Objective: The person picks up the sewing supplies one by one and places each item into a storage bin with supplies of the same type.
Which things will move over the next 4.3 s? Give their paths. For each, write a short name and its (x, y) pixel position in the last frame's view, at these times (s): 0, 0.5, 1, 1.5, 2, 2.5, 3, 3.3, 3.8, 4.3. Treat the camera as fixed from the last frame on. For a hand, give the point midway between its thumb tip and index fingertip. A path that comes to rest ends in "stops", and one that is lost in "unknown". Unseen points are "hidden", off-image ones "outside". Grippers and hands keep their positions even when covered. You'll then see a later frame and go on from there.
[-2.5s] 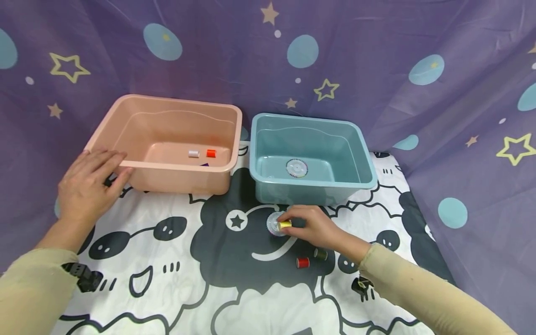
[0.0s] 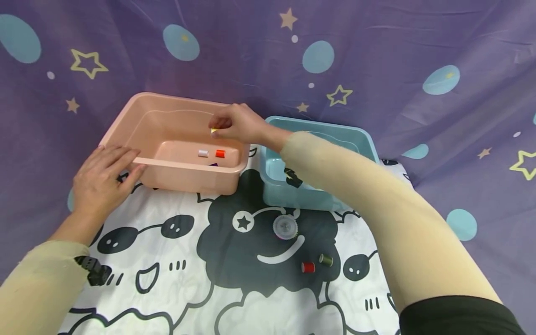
yellow thread spool: (214, 130) (206, 130) (205, 130) (211, 159) stops
right hand: (203, 134) (198, 132) (199, 132) (202, 132) (207, 132) (213, 140) (228, 147) (242, 149) (260, 158) (277, 175)

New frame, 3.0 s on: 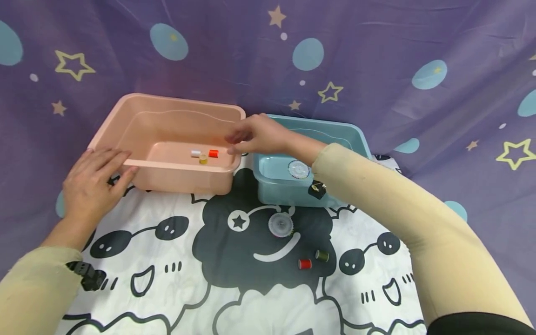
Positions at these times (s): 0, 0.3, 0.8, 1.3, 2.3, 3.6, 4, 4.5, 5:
right hand: (220, 147) (234, 148) (252, 157) (269, 174) (278, 223) (292, 251) (293, 258) stops

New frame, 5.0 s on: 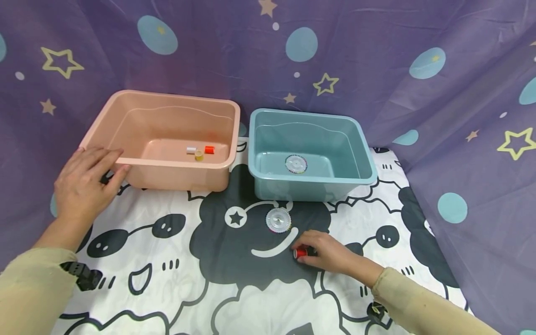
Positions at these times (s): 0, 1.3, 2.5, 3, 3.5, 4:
dark red thread spool: (300, 252) (270, 213) (232, 154) (217, 131) (209, 118) (200, 111)
right hand: (288, 255) (259, 216) (221, 157) (206, 136) (199, 124) (192, 115)

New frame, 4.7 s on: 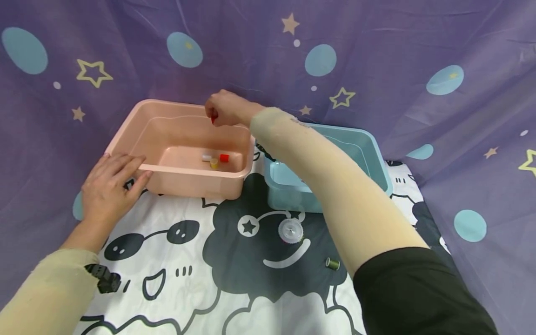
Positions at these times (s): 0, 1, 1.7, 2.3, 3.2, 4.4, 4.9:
dark red thread spool: hidden (221, 132) (219, 160) stops

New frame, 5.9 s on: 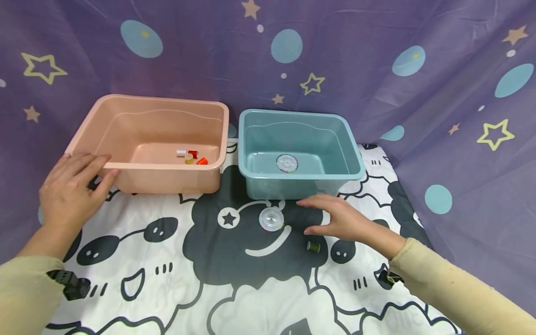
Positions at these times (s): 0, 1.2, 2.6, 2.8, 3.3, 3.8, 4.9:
dark green thread spool: (313, 247) (313, 247) (303, 238) (299, 234) (285, 223) (269, 202) (214, 153)
right hand: (296, 218) (304, 239) (294, 237) (290, 234) (277, 225) (260, 204) (205, 157)

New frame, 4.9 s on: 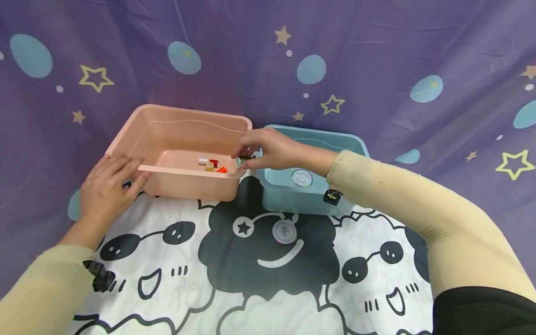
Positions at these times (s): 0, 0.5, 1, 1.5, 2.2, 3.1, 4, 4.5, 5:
dark green thread spool: (243, 161) (228, 147) (220, 141) (212, 142) (205, 142) (219, 168) hidden hidden hidden
right hand: (232, 165) (218, 149) (210, 144) (202, 144) (195, 144) (205, 141) (253, 144) (281, 155) (305, 167)

